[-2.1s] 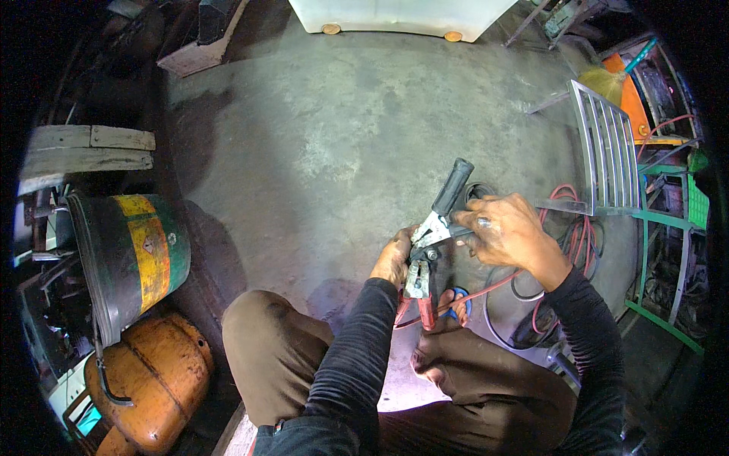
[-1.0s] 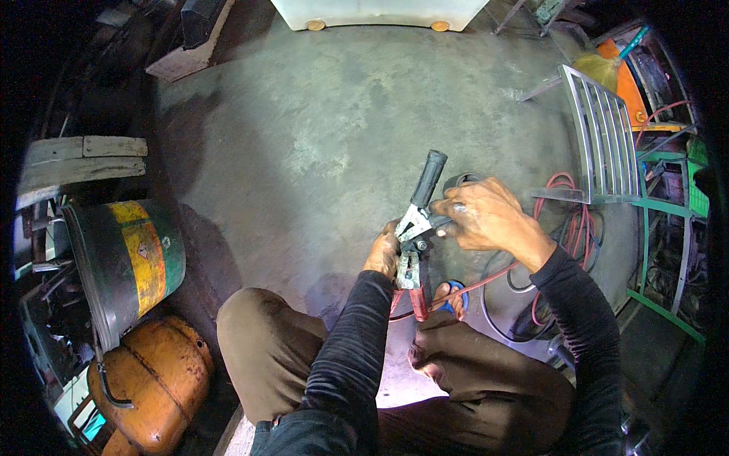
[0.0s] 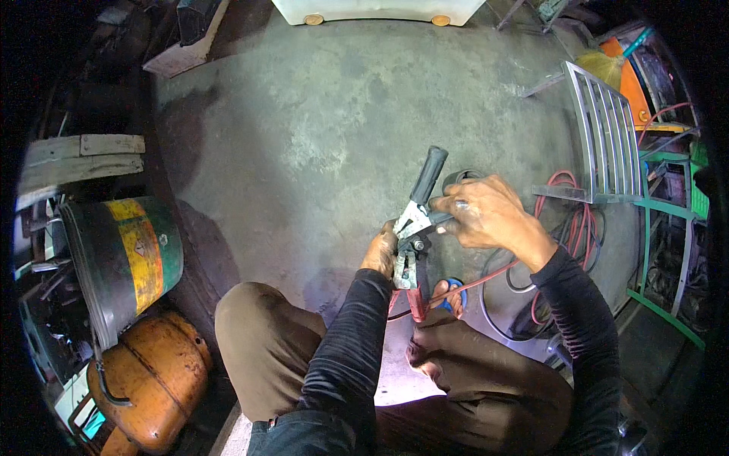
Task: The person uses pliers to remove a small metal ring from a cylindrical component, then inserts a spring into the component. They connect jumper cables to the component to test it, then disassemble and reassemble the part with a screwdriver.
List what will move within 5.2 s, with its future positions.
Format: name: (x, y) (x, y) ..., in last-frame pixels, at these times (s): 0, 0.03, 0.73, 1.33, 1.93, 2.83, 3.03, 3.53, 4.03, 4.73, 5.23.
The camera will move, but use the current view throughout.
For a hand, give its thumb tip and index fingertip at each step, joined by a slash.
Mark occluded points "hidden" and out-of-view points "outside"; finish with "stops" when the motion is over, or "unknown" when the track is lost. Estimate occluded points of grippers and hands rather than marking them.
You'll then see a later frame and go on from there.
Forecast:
black-handled jumper cable clamp: (418, 210) (418, 211) (419, 207) (538, 246) (520, 325) (520, 325) (520, 325) (513, 329) (512, 309) (503, 243) (424, 228)
red-handled jumper cable clamp: (407, 282) (406, 281) (406, 278) (406, 282) (401, 283) (403, 282) (400, 282) (383, 275) (398, 286) (406, 286) (405, 284)
small silver starter solenoid: (411, 244) (411, 244) (412, 240) (408, 238) (407, 239) (414, 244) (408, 243) (395, 239) (403, 245) (410, 251) (413, 238)
left hand: (393, 219)/(410, 222) (391, 218)/(409, 222) (396, 213)/(411, 215) (406, 214)/(414, 223) (396, 214)/(409, 217) (413, 220)/(418, 229) (404, 221)/(410, 233) (392, 216)/(397, 227) (399, 223)/(408, 233) (408, 235)/(421, 237) (408, 228)/(422, 236)
right hand: (451, 229)/(439, 207) (452, 230)/(439, 209) (456, 229)/(440, 208) (532, 267)/(545, 254) (423, 284)/(425, 268) (390, 292)/(393, 283) (389, 293)/(395, 296) (482, 349)/(485, 351) (503, 349)/(514, 351) (492, 294)/(511, 276) (430, 285)/(454, 268)

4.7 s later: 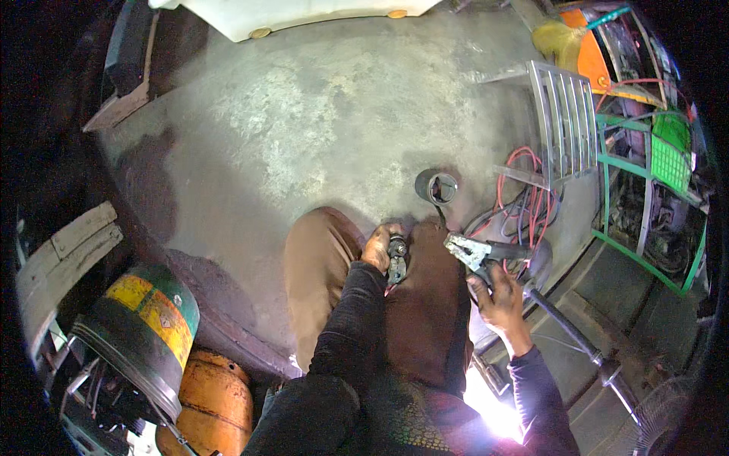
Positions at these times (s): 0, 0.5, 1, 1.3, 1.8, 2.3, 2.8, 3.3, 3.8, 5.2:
black-handled jumper cable clamp: (476, 253) (418, 255) (418, 267) (458, 231) (500, 283) (482, 284) stops
red-handled jumper cable clamp: (395, 271) (394, 270) (394, 269) (393, 268) (386, 271) (381, 250) (362, 229) (431, 234) (414, 258) (407, 250)
small silver starter solenoid: (395, 245) (397, 238) (395, 241) (394, 243) (389, 246) (376, 220) (323, 187) (263, 171) (273, 193) (273, 193)
left hand: (388, 227)/(400, 227) (388, 224)/(402, 229) (386, 223)/(400, 233) (380, 220)/(399, 228) (371, 218)/(391, 222) (372, 189)/(371, 189) (305, 160)/(320, 162) (279, 181)/(247, 160) (372, 181)/(358, 168) (407, 207)/(394, 203)
right hand: (470, 283)/(483, 265) (424, 285)/(439, 266) (436, 286)/(442, 273) (453, 260)/(466, 243) (488, 285)/(488, 289) (378, 272)/(395, 240) (370, 251)/(384, 228) (407, 250)/(422, 239) (416, 245)/(413, 243) (414, 232)/(425, 234)

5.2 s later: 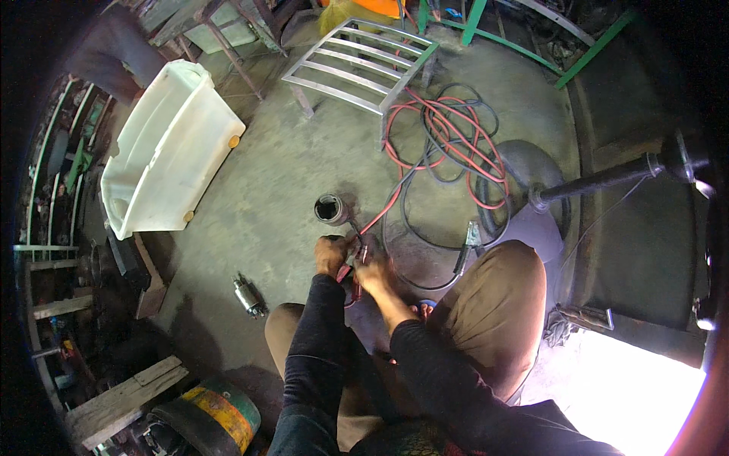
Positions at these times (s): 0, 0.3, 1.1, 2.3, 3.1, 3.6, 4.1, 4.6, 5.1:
black-handled jumper cable clamp: (469, 242) (469, 242) (475, 238) (360, 187) (353, 171) (337, 199) (348, 198) (368, 203) (368, 201)
left hand: (353, 241)/(345, 246) (293, 220)/(300, 212) (260, 279)/(265, 273) (265, 271)/(270, 266) (270, 268)/(276, 262) stops
right hand: (345, 254)/(375, 248) (589, 221)/(581, 215) (456, 260)/(474, 245) (372, 203)/(376, 191) (364, 191)/(371, 171) (359, 215)/(356, 190) (372, 216)/(370, 196) (377, 223)/(382, 204) (376, 218)/(382, 201)

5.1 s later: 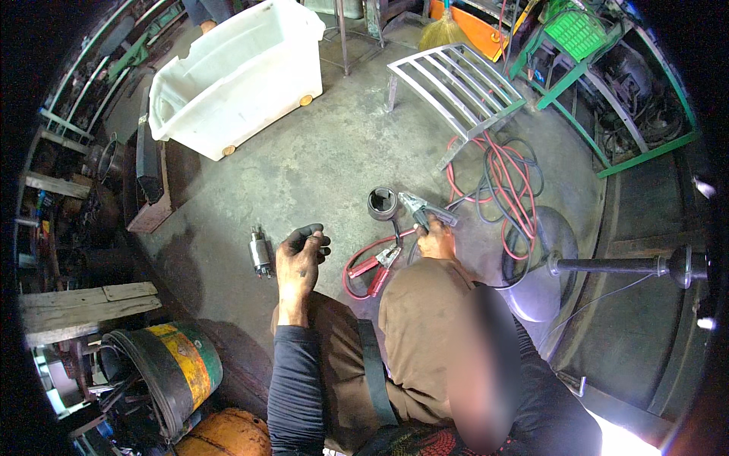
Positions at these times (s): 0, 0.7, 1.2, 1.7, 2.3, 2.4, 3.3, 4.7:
black-handled jumper cable clamp: (420, 209) (418, 210) (529, 307) (510, 328) (510, 328) (510, 328) hidden hidden
red-handled jumper cable clamp: (379, 264) (379, 264) (379, 264) (379, 264) (353, 268) (354, 271) (341, 192) (341, 192)
black cylindrical motor housing: (383, 204) (383, 204) (383, 204) (380, 201) (344, 213) (338, 217) (215, 319) hidden
left hand: (317, 232)/(321, 229) (322, 230)/(326, 227) (345, 239)/(334, 227) (394, 223)/(374, 191) (341, 225)/(345, 214) (332, 225)/(336, 213) (218, 314)/(212, 313) unknown
right hand: (416, 227)/(426, 214) (414, 233)/(423, 217) (510, 310)/(525, 304) (421, 318)/(421, 315) (344, 293)/(353, 249) (337, 296)/(345, 253) (353, 195)/(361, 194) (282, 264)/(276, 251)

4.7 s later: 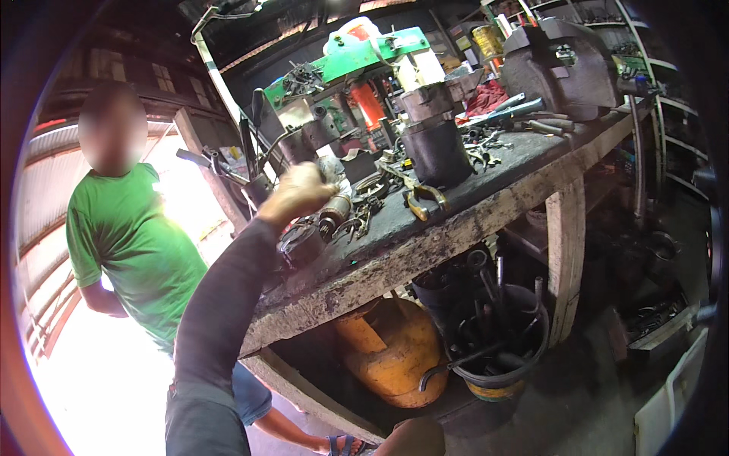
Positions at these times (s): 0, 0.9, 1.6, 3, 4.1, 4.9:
starter motor armature: (334, 213) (271, 153) (336, 406) outside outside outside
left hand: (331, 190)/(314, 185) (259, 126)/(278, 134) (311, 384)/(372, 377) outside outside outside
right hand: outside (388, 223)/(416, 196) (375, 187)/(407, 176) outside outside outside

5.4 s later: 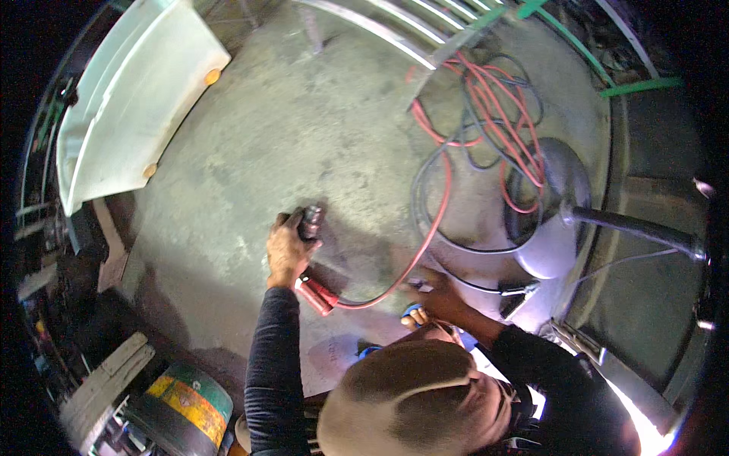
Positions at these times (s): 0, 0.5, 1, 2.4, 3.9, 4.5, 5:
black-handled jumper cable clamp: (518, 296) (513, 304) (544, 275) (309, 211) hidden hidden hidden
red-handled jumper cable clamp: (312, 292) (291, 271) (304, 265) (304, 259) (294, 279) (245, 452) hidden
starter motor armature: (309, 226) (305, 232) (305, 232) (305, 232) (312, 229) (241, 413) hidden
left hand: (315, 246)/(303, 211) (290, 270)/(259, 274) (319, 266)/(317, 274) (323, 260)/(317, 268) (307, 269)/(318, 275) (204, 450)/(207, 428) unknown
right hand: (407, 292)/(411, 278) (504, 302)/(499, 305) (521, 272)/(524, 267) (350, 210)/(351, 194) (346, 249)/(320, 229) (353, 273)/(367, 253) unknown

